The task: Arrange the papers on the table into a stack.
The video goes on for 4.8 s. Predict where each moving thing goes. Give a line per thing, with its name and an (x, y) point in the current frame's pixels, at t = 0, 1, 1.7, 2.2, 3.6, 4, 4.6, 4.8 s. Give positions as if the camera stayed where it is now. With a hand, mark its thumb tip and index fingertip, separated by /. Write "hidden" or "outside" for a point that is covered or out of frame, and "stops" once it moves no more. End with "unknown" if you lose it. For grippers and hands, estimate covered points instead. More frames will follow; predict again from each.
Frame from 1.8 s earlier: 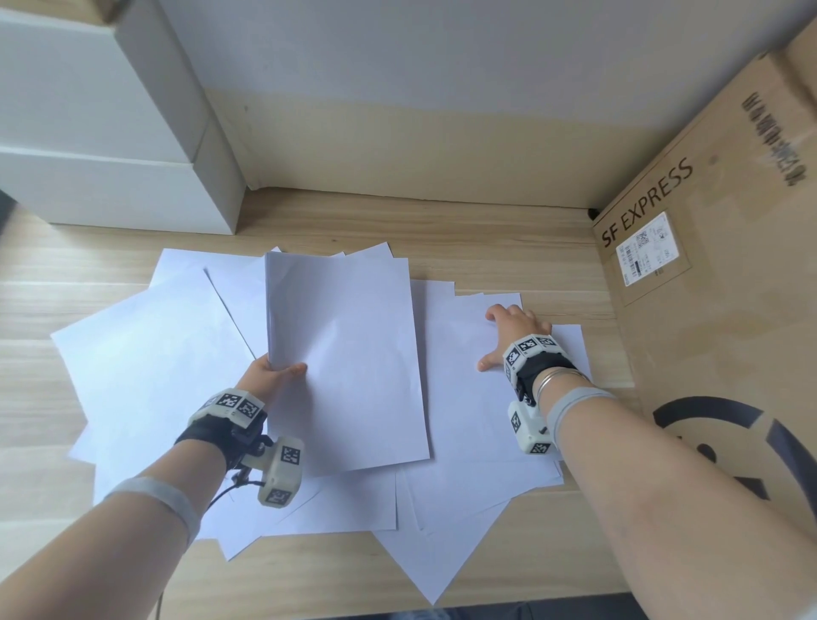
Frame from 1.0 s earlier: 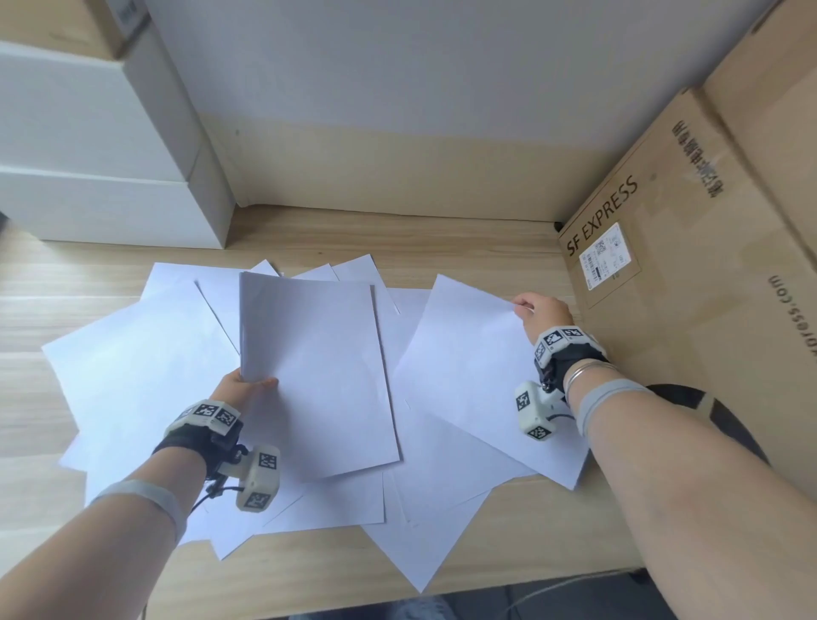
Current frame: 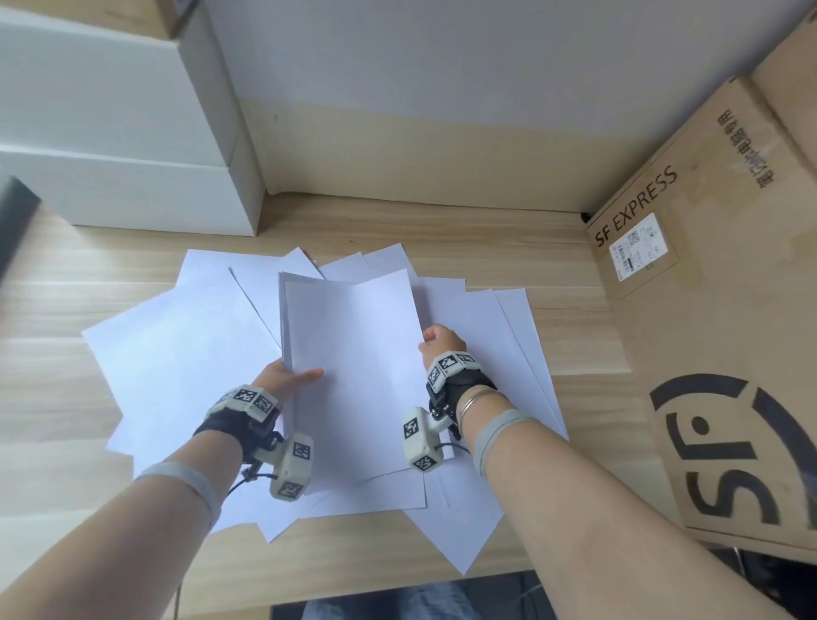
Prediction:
stack of white paper: (352, 381) (350, 374) (348, 379) (344, 379) (284, 379) (306, 377) (303, 385) (308, 382)
white paper sheet: (479, 390) (468, 394) (487, 340) (369, 364) hidden hidden hidden hidden
white paper sheet: hidden (403, 321) hidden hidden (360, 326) (407, 317) (375, 331) (321, 366)
left hand: (325, 374)/(312, 376) (305, 374)/(297, 372) (305, 367)/(294, 374) (310, 358)/(295, 375) (243, 389)/(237, 383) (263, 383)/(255, 377) (270, 372)/(260, 375) (268, 367)/(256, 372)
right hand: (429, 346)/(423, 342) (510, 350)/(520, 340) (554, 289)/(553, 287) (427, 323)/(426, 324) (393, 334)/(405, 319) (463, 302)/(466, 296) (430, 311)/(431, 310) (387, 340)/(391, 336)

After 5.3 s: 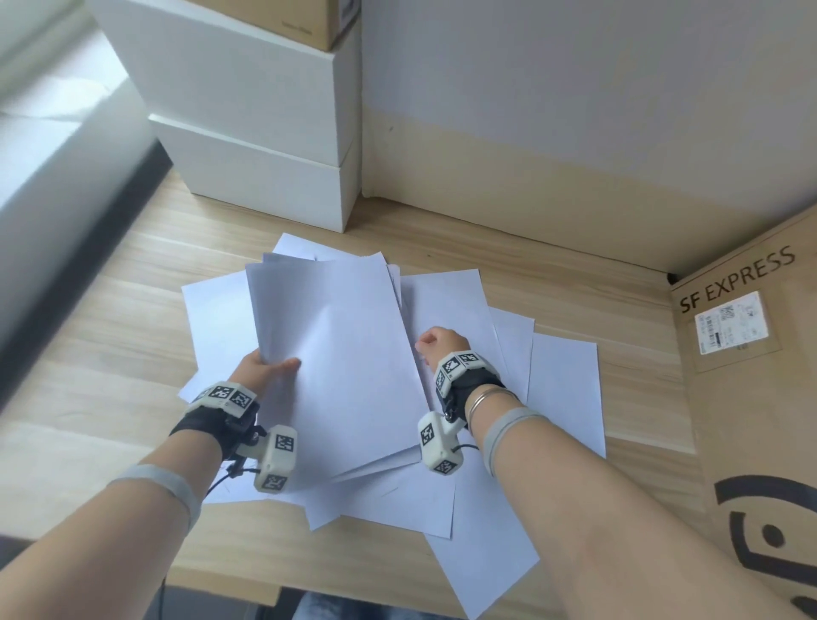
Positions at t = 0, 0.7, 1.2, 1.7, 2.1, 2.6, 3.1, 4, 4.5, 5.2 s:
stack of white paper: (340, 367) (303, 375) (364, 373) (391, 384) (388, 388) (376, 390) (383, 370) (378, 275) (388, 271) (385, 286)
white paper sheet: (227, 332) (372, 354) (462, 379) (503, 401) (533, 387) (476, 382) (388, 367) hidden hidden hidden
left hand: (296, 363)/(290, 360) (264, 373)/(258, 370) (322, 367)/(313, 363) (350, 374)/(340, 369) (348, 376)/(338, 369) (350, 364)/(337, 364) (350, 364)/(345, 358) (317, 200)/(307, 195) (296, 166)/(300, 177) (332, 301)/(328, 290)
right hand: (423, 345)/(419, 347) (395, 347)/(413, 322) (486, 362)/(494, 349) (542, 360)/(536, 372) (587, 330)/(576, 335) (539, 331)/(526, 325) (441, 346)/(467, 319) (420, 265)/(438, 243) (435, 239)/(449, 227) (427, 291)/(448, 275)

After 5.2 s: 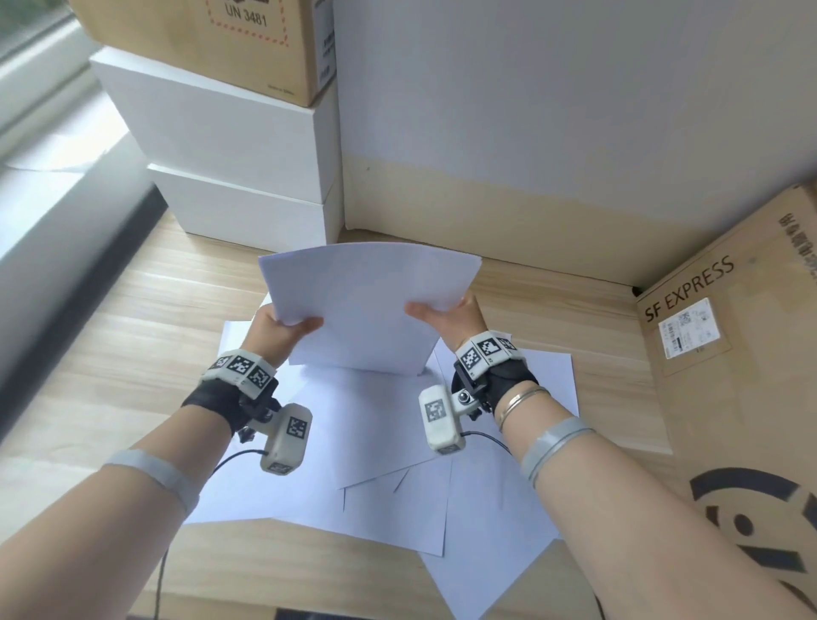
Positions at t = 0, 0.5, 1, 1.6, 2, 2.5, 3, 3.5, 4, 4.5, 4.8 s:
stack of white paper: (366, 307) (363, 307) (363, 301) (326, 369) (312, 377) (329, 392) (331, 396) (328, 400) (327, 392) stops
white paper sheet: hidden hidden hidden (407, 339) (401, 371) (425, 364) (443, 334) (333, 393) hidden hidden hidden
left hand: (318, 324)/(314, 313) (328, 336)/(318, 308) (329, 340)/(327, 324) (287, 387)/(283, 387) (273, 394)/(269, 386) (288, 402)/(284, 395) (298, 404)/(291, 397) (299, 390)/(292, 397) (292, 405)/(290, 395) (289, 395)/(289, 382) (293, 397)/(293, 382)
right hand: (404, 309)/(422, 294) (410, 336)/(426, 330) (397, 336)/(409, 331) (395, 361)/(397, 366) (407, 382)/(428, 346) (472, 345)/(466, 339) (506, 315)/(502, 311) (398, 364)/(397, 365) (402, 369)/(401, 362) (441, 362)/(477, 333) (447, 368)/(473, 338)

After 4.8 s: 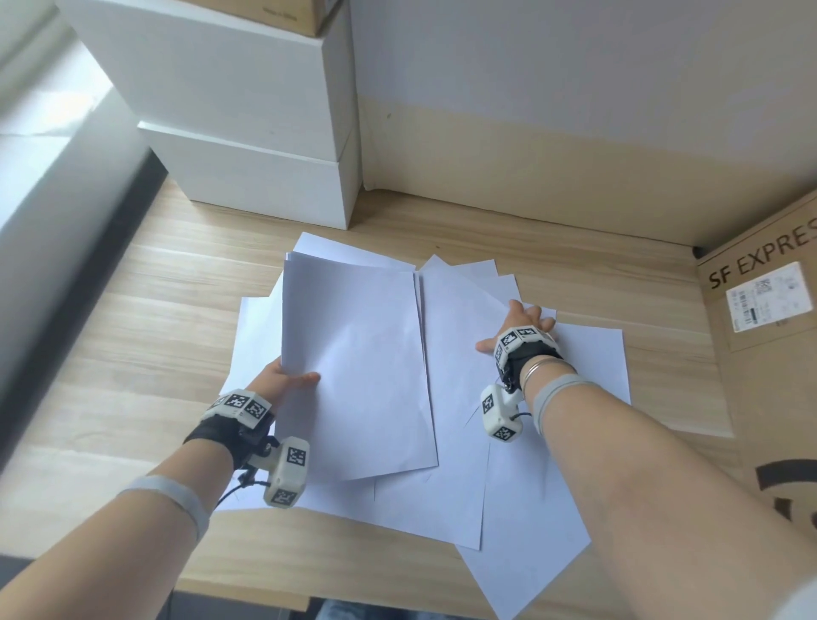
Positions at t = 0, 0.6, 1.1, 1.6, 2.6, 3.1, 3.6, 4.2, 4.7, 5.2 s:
stack of white paper: (356, 368) (366, 373) (370, 389) (369, 397) (365, 399) (345, 367) (350, 362) (362, 366) (367, 376) (357, 384)
white paper sheet: (460, 339) (482, 346) (515, 383) (512, 371) (373, 418) hidden hidden hidden hidden hidden
white paper sheet: hidden hidden hidden hidden (472, 349) (472, 349) (448, 309) (485, 320) (536, 326) (460, 363)
left hand: (317, 381)/(316, 364) (327, 385)/(323, 371) (333, 400)/(327, 385) (334, 408)/(330, 394) (335, 399)/(318, 393) (304, 371)/(299, 363) (310, 364)/(304, 354) (322, 368)/(318, 359) (330, 380)/(324, 371) (333, 377)/(325, 372)
right hand: (481, 346)/(511, 311) (470, 347)/(487, 347) (534, 335)/(531, 328) (549, 312)/(549, 311) (423, 371)/(426, 360) (457, 319)/(453, 308) (444, 318)/(436, 276) (501, 287)/(497, 282) (578, 287)/(565, 280) (496, 329)/(486, 318)

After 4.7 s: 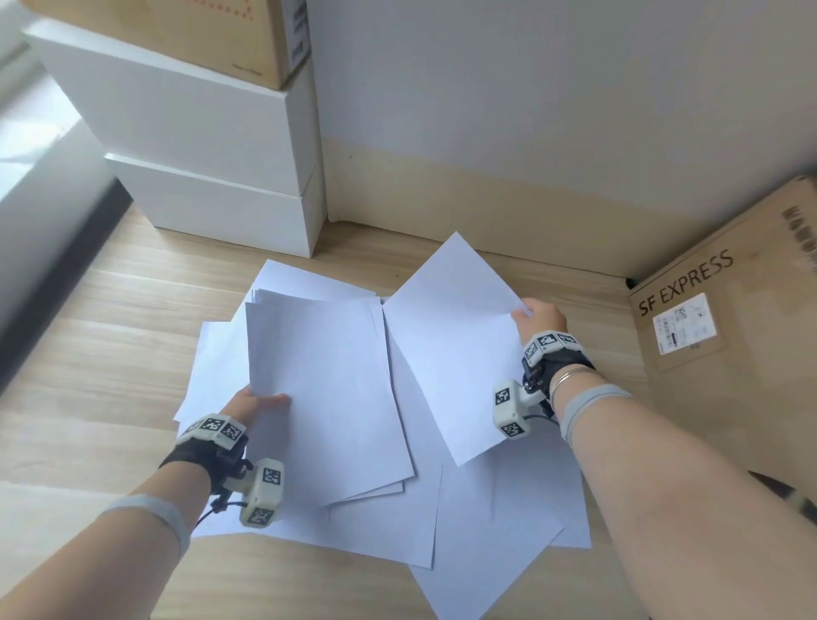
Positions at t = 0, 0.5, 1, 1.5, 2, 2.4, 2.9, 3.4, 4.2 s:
stack of white paper: (325, 399) (316, 407) (322, 402) (329, 403) (323, 405) (326, 407) (339, 410) (345, 415) (334, 421)
white paper sheet: (462, 348) (390, 380) (323, 410) hidden hidden hidden hidden hidden hidden
white paper sheet: (364, 524) (364, 524) (364, 524) (364, 524) (371, 522) (431, 451) (439, 457) (467, 413) (410, 389)
left hand: (289, 403)/(283, 395) (292, 400)/(284, 395) (292, 408)/(286, 400) (294, 411)/(290, 400) (289, 412)/(285, 403) (293, 412)/(293, 400) (305, 413)/(301, 400) (310, 418)/(303, 406) (315, 410)/(304, 403)
right hand: (520, 314)/(511, 307) (448, 352)/(440, 342) (393, 381)/(389, 375) (440, 392)/(438, 379) (420, 426)/(422, 396) (486, 404)/(481, 401) (456, 394)/(457, 385) (546, 381)/(529, 359) (480, 384)/(479, 375)

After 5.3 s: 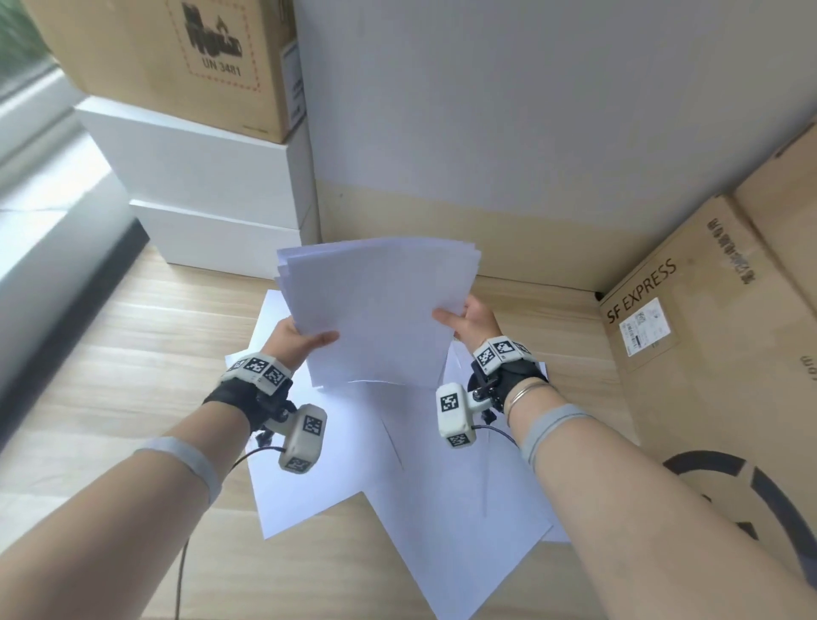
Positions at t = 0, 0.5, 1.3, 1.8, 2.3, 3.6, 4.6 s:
stack of white paper: (379, 313) (380, 328) (322, 384) (252, 413) (255, 418) (310, 408) (326, 418)
few white paper sheets: (325, 447) (325, 447) (325, 447) (296, 396) (292, 376) (407, 376) (405, 347)
left hand: (347, 337)/(335, 318) (350, 355)/(339, 339) (281, 395)/(284, 385) (205, 424)/(208, 412) (210, 426)/(216, 416) (271, 411)/(272, 398) (294, 414)/(290, 409)
right hand: (433, 314)/(435, 295) (406, 344)/(431, 332) (357, 366)/(360, 363) (338, 405)/(353, 370) (347, 402)/(366, 356) (443, 398)/(457, 389) (462, 357)/(465, 347)

